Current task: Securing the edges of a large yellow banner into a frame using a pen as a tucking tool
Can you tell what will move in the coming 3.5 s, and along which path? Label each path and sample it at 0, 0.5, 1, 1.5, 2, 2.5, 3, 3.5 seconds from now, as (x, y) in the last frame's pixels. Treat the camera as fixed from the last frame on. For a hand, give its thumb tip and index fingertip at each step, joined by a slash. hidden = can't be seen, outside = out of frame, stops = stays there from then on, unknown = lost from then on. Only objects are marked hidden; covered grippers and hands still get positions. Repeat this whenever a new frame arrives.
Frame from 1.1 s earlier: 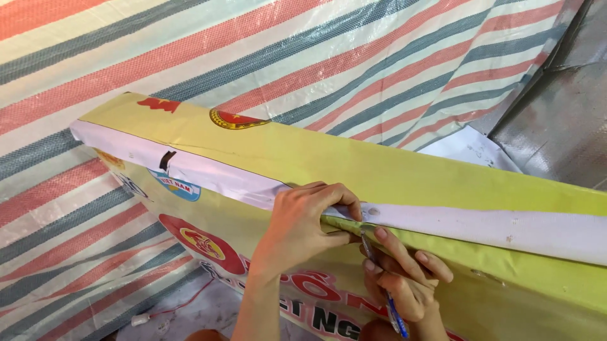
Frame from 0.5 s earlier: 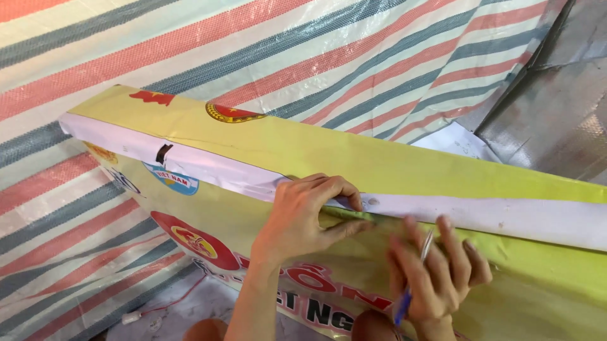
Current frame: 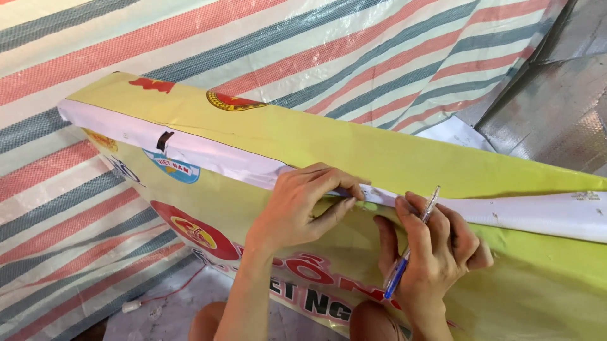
left hand: (352, 202)/(355, 193) (363, 215)/(353, 211) (361, 209)/(357, 208) (356, 207)/(359, 201) (355, 216)/(356, 207) (358, 218)/(352, 210) (357, 212)/(358, 209) (346, 212)/(351, 204)
right hand: (383, 214)/(395, 203) (388, 211)/(393, 206) (390, 216)/(395, 205) (397, 216)/(399, 206) (394, 221)/(398, 205) stops

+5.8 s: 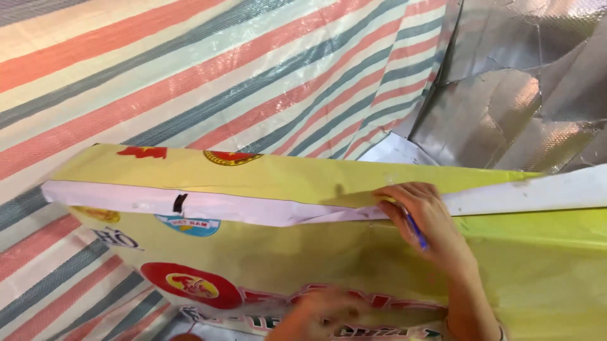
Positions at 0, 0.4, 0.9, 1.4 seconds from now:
blue and clear ballpoint pen: (408, 219) (400, 208) (397, 223) (373, 241)
left hand: (343, 307)/(353, 297) (343, 231)/(342, 217) (341, 204)/(345, 197) (351, 211)/(353, 205)
right hand: (384, 211)/(377, 196) (377, 210)/(369, 202) (376, 195)/(382, 196) (367, 213)/(371, 206)

